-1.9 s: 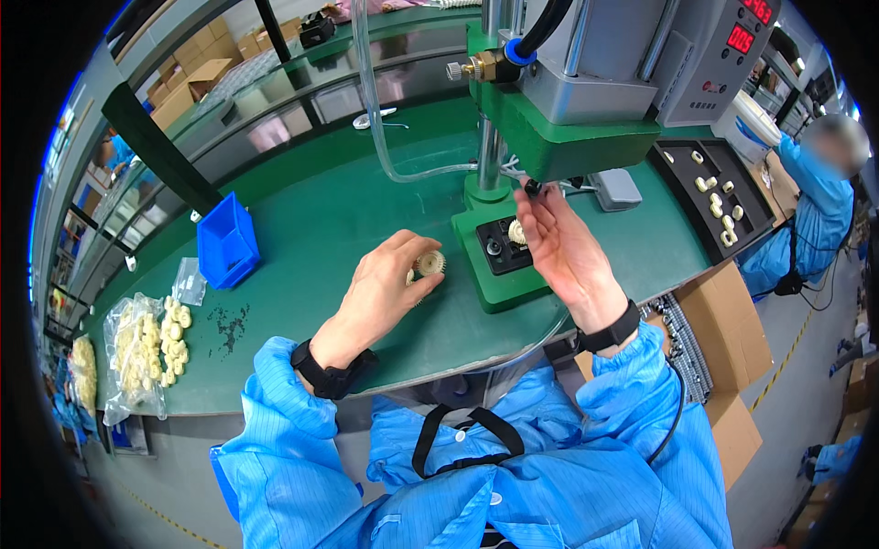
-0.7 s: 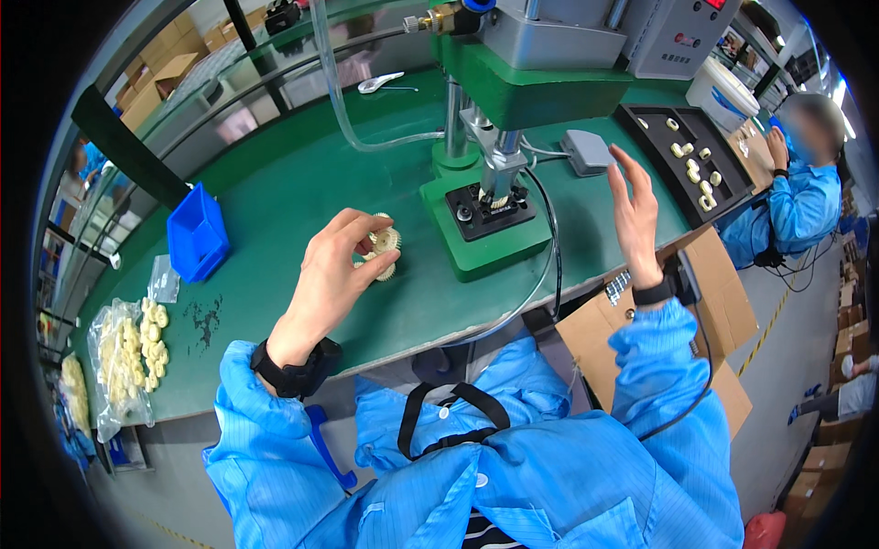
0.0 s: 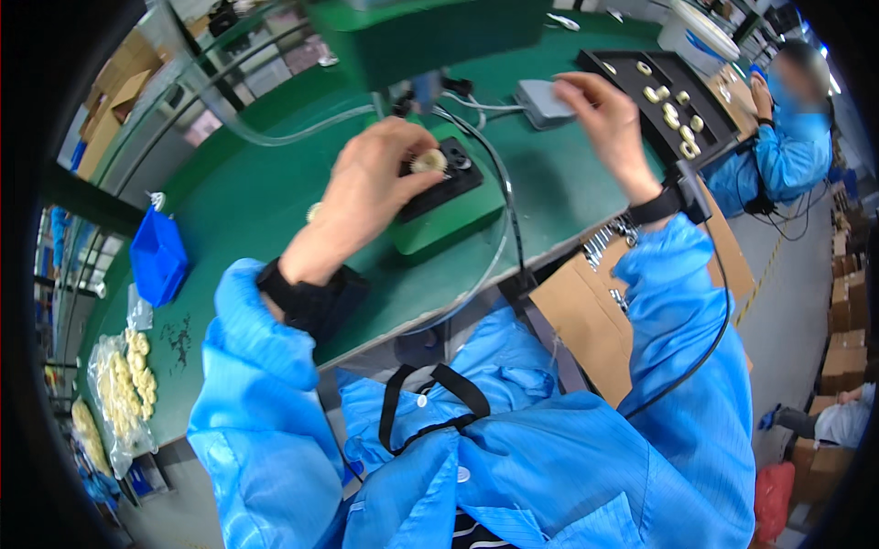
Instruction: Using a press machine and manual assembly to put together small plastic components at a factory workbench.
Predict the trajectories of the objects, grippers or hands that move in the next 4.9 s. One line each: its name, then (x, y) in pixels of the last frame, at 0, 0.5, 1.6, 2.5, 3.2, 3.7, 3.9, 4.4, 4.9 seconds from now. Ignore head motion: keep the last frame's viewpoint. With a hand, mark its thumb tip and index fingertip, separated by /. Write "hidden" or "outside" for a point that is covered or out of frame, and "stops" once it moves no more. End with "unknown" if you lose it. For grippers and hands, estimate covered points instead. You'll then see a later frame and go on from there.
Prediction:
cream plastic gear: (430, 163) (407, 164) (445, 163) (445, 163) (445, 163) (446, 111) (529, 115) hidden hidden
cream plastic gear: hidden hidden (325, 209) (324, 207) (298, 223) (409, 170) (428, 161) stops
left hand: (432, 173)/(428, 149) (411, 172)/(415, 142) (336, 241)/(321, 219) (327, 214)/(322, 198) (304, 232)/(295, 210) (419, 181)/(406, 158) (436, 173)/(427, 153) (413, 174)/(412, 148) (384, 174)/(379, 133)
right hand: (559, 87)/(560, 78) (675, 173)/(676, 171) (637, 203)/(644, 178) (553, 105)/(557, 76) (579, 154)/(582, 126) (431, 113)/(429, 92) (529, 103)/(529, 98) (674, 194)/(672, 192) (613, 297)/(613, 291)

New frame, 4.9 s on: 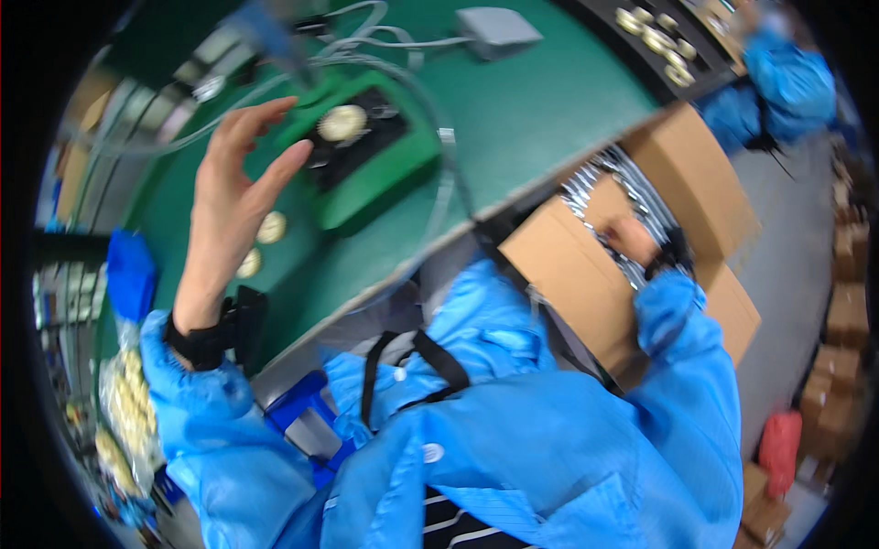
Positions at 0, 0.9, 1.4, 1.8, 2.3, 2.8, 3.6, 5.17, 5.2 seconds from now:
cream plastic gear: (342, 124) (342, 124) (342, 124) (342, 124) (342, 124) (603, 4) hidden hidden hidden
cream plastic gear: hidden (262, 221) (261, 216) (252, 216) (255, 192) (339, 123) (348, 125) stops
left hand: (302, 148)/(291, 105) (283, 223)/(269, 207) (265, 239)/(274, 201) (262, 231)/(262, 202) (267, 200)/(257, 175) (342, 136)/(328, 108) (268, 193)/(258, 173) (281, 235)/(275, 212) (278, 236)/(272, 214)
right hand: (608, 241)/(607, 234) (361, 90)/(376, 53) (482, 17)/outside (488, 57)/(498, 19) (408, 97)/(413, 43) outside (644, 221)/(645, 220) (470, 19)/(464, 34) (484, 24)/(492, 32)

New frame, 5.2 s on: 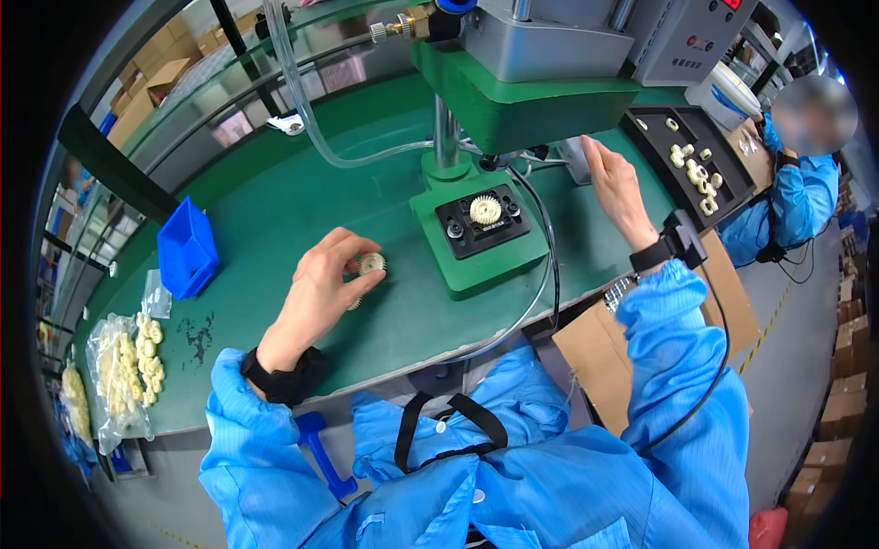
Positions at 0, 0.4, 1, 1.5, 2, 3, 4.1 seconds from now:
cream plastic gear: (485, 210) (485, 210) (513, 160) (712, 159) hidden hidden hidden
cream plastic gear: (371, 265) (367, 257) (449, 213) (488, 202) (488, 210) stops
cream plastic gear: (352, 302) (352, 302) (352, 302) (352, 302) (352, 302) (379, 282) (379, 281)
left hand: (378, 276)/(376, 254) (371, 268)/(372, 242) (452, 224)/(448, 197) (474, 211)/(474, 183) (449, 224)/(450, 191) (383, 294)/(386, 268) (386, 293)/(386, 268)
right hand: (580, 146)/(580, 151) (583, 173)/(594, 146) (499, 180)/(500, 145) (697, 152)/(710, 149) (653, 318)/(657, 314) (535, 149)/(510, 149) (600, 124)/(531, 129)

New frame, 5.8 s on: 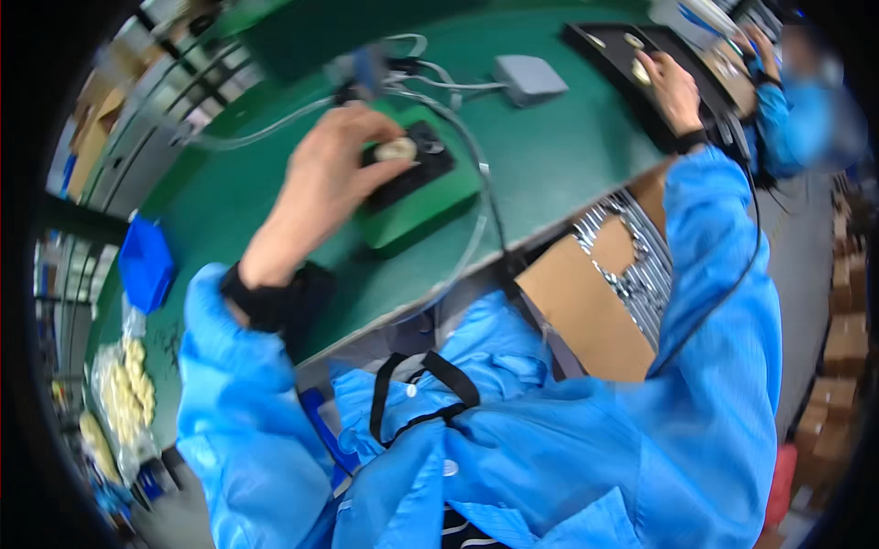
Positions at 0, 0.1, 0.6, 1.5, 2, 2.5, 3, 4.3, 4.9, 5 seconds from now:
left hand: (396, 159)/(389, 139) (383, 163)/(383, 137) (324, 206)/(326, 160) (168, 301)/(151, 287) (176, 297)/(160, 282) (190, 298)/(171, 274) (293, 310)/(276, 278) (440, 245)/(452, 230) (427, 254)/(447, 227) (439, 251)/(453, 223)
right hand: (633, 56)/(647, 55) (656, 62)/(671, 49) (633, 247)/(639, 245) (609, 158)/(602, 142) (425, 83)/(392, 96) (535, 85)/(539, 61) (538, 101)/(548, 70) (689, 100)/(690, 101) (605, 254)/(604, 253) (611, 253)/(609, 255)

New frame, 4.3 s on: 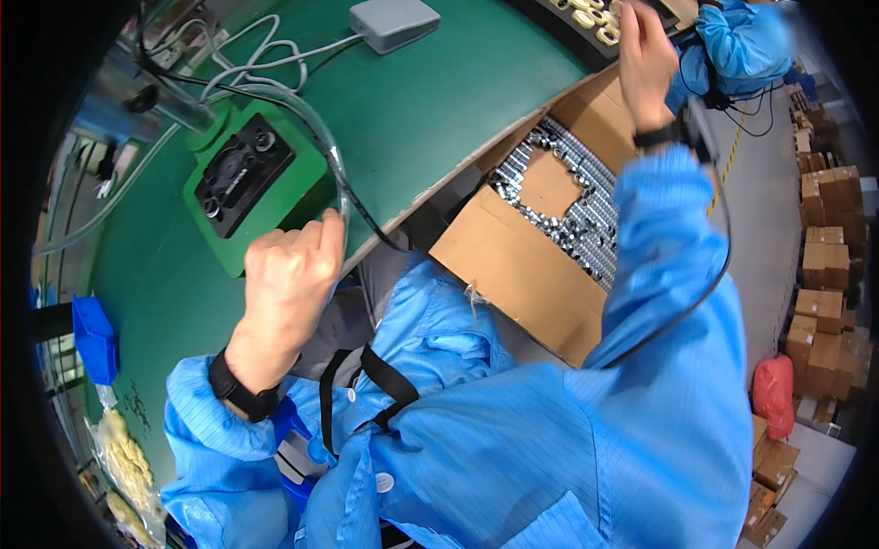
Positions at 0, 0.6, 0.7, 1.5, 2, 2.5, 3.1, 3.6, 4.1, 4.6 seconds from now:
left hand: (323, 241)/(331, 221) (310, 256)/(323, 220) (324, 247)/(333, 211) (328, 233)/(327, 241) (151, 395)/(151, 399) (154, 395)/(152, 393) (350, 412)/(351, 414) (322, 387)/(324, 388) (157, 468)/(148, 471) (133, 417)/(116, 402)
right hand: (619, 10)/(622, 12) (548, 197)/(547, 196) (555, 195)/(554, 197) (571, 169)/(568, 171) (177, 398)/(174, 389) (150, 364)/(151, 355) (161, 388)/(161, 378) (156, 415)/(156, 404) (120, 405)/(113, 402) (112, 424)/(104, 411)

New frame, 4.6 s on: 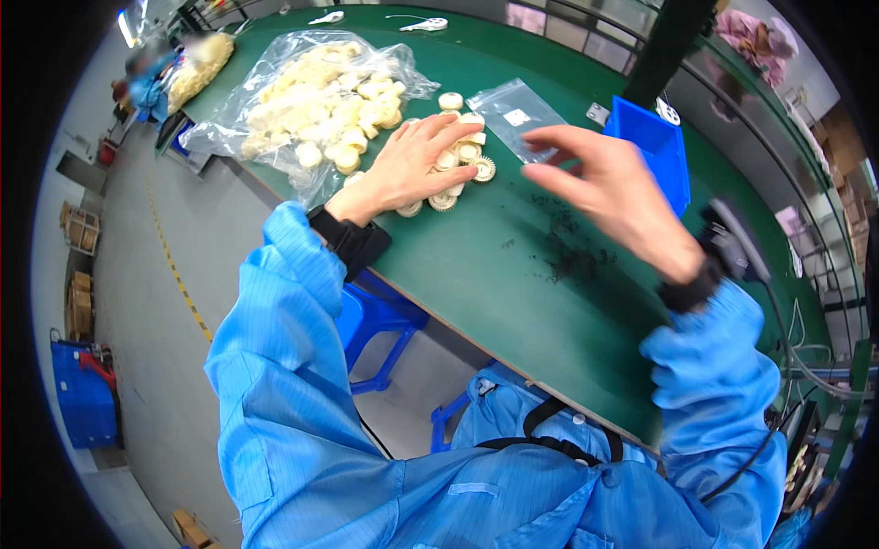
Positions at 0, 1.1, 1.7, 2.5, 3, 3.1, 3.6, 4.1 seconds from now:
cream plastic gear: hidden hidden hidden hidden (584, 247) (611, 308) (591, 352) (561, 210)
left hand: (471, 170)/(477, 126) (580, 293)/(596, 226) (481, 217)/(492, 188) (461, 183)/(483, 162) (566, 263)/(592, 225) (594, 326)/(618, 287) (578, 369)/(598, 338) (553, 207)/(568, 192)
right hand: (532, 171)/(531, 139) (624, 378)/(622, 361) (575, 345)/(574, 288) (687, 305)/(689, 301) (648, 323)/(691, 285) (645, 324)/(683, 281) (610, 331)/(614, 296) (616, 335)/(621, 297)

